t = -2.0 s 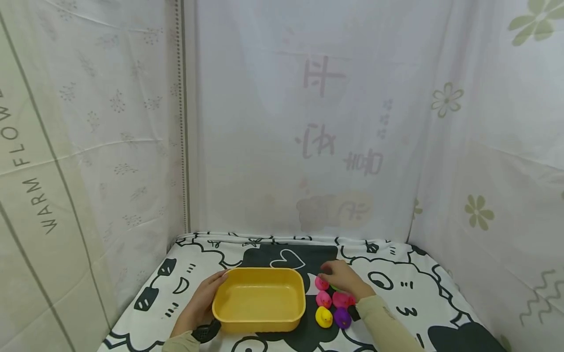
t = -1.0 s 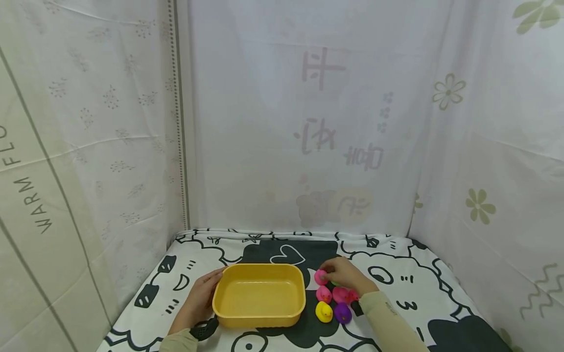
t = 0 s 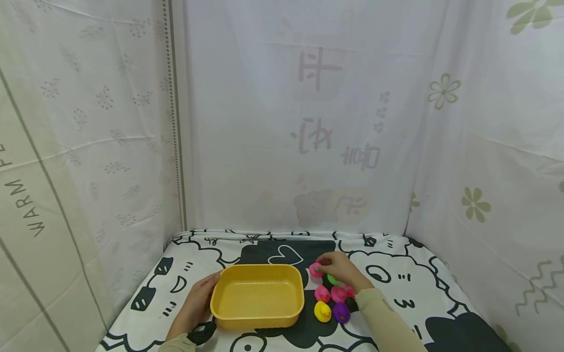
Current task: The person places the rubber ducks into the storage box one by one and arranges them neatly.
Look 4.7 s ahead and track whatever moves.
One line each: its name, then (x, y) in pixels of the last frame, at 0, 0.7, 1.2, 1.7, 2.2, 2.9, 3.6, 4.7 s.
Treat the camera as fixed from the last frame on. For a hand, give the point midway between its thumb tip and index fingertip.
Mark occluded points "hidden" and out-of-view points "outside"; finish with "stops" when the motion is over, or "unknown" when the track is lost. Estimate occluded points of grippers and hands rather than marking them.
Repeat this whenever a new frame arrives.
pink rubber duck: (316, 270) (306, 259) (288, 253) (264, 258) (242, 273) (239, 287) stops
right hand: (308, 268) (298, 257) (279, 251) (256, 257) (233, 271) (229, 285) stops

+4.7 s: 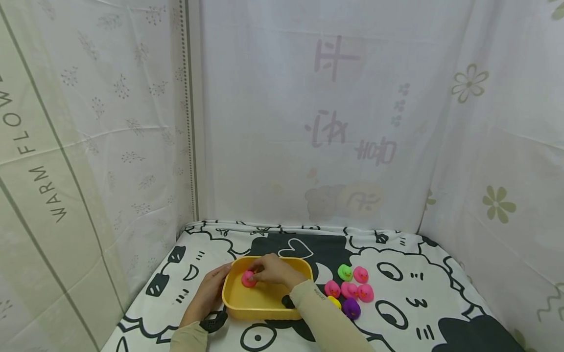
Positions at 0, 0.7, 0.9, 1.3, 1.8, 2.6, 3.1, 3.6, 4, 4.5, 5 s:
right hand: (240, 279) (244, 273) (248, 271) (266, 263) (301, 252) (344, 263) (343, 267) stops

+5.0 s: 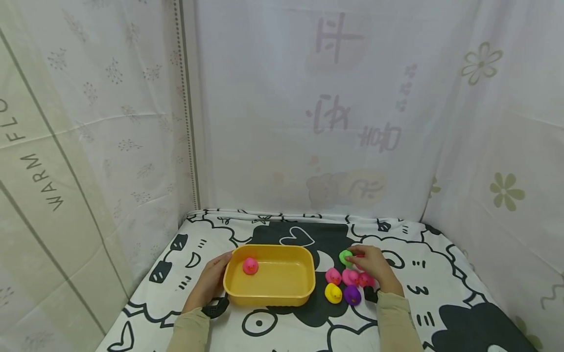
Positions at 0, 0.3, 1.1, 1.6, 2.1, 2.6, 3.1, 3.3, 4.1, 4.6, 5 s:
green rubber duck: (346, 258) (343, 254) (321, 242) (311, 241) (295, 242) (279, 248) (272, 255) (270, 259) (267, 268) stops
right hand: (341, 256) (337, 253) (313, 241) (303, 239) (286, 240) (271, 246) (263, 253) (259, 257) (257, 266) stops

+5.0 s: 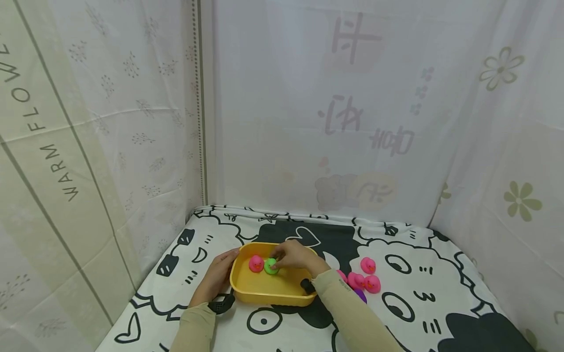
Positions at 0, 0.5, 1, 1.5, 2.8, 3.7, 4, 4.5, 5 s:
right hand: (263, 266) (265, 266) (265, 264) (267, 260) (289, 252) (322, 246) (341, 246) (361, 246) (364, 248)

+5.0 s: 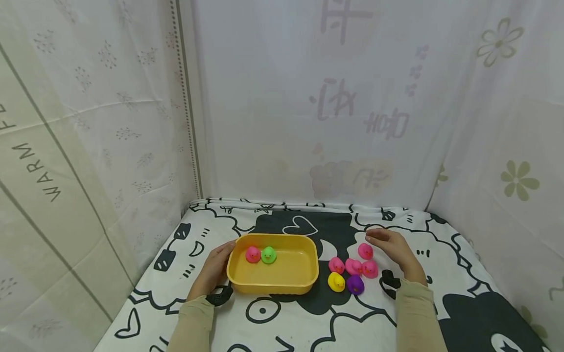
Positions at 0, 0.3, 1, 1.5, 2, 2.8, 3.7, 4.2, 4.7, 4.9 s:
pink rubber duck: (365, 251) (365, 251) (365, 252) (365, 252) (365, 251) (363, 246) (347, 240) (337, 238) (329, 235) (326, 234)
right hand: (361, 236) (362, 239) (360, 250) (360, 250) (361, 247) (359, 242) (343, 236) (332, 235) (323, 232) (320, 231)

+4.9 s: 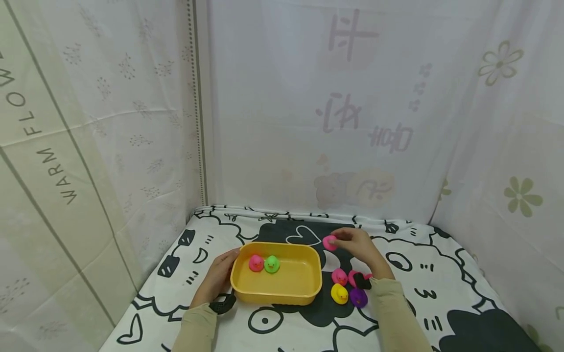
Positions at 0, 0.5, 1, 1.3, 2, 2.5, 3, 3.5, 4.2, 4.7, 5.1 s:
pink rubber duck: (330, 242) (320, 240) (303, 250) (294, 258) (291, 260) (290, 263) stops
right hand: (324, 240) (313, 238) (295, 247) (285, 255) (281, 257) (279, 260) (279, 262) (279, 264) (280, 262) (285, 258) (293, 254)

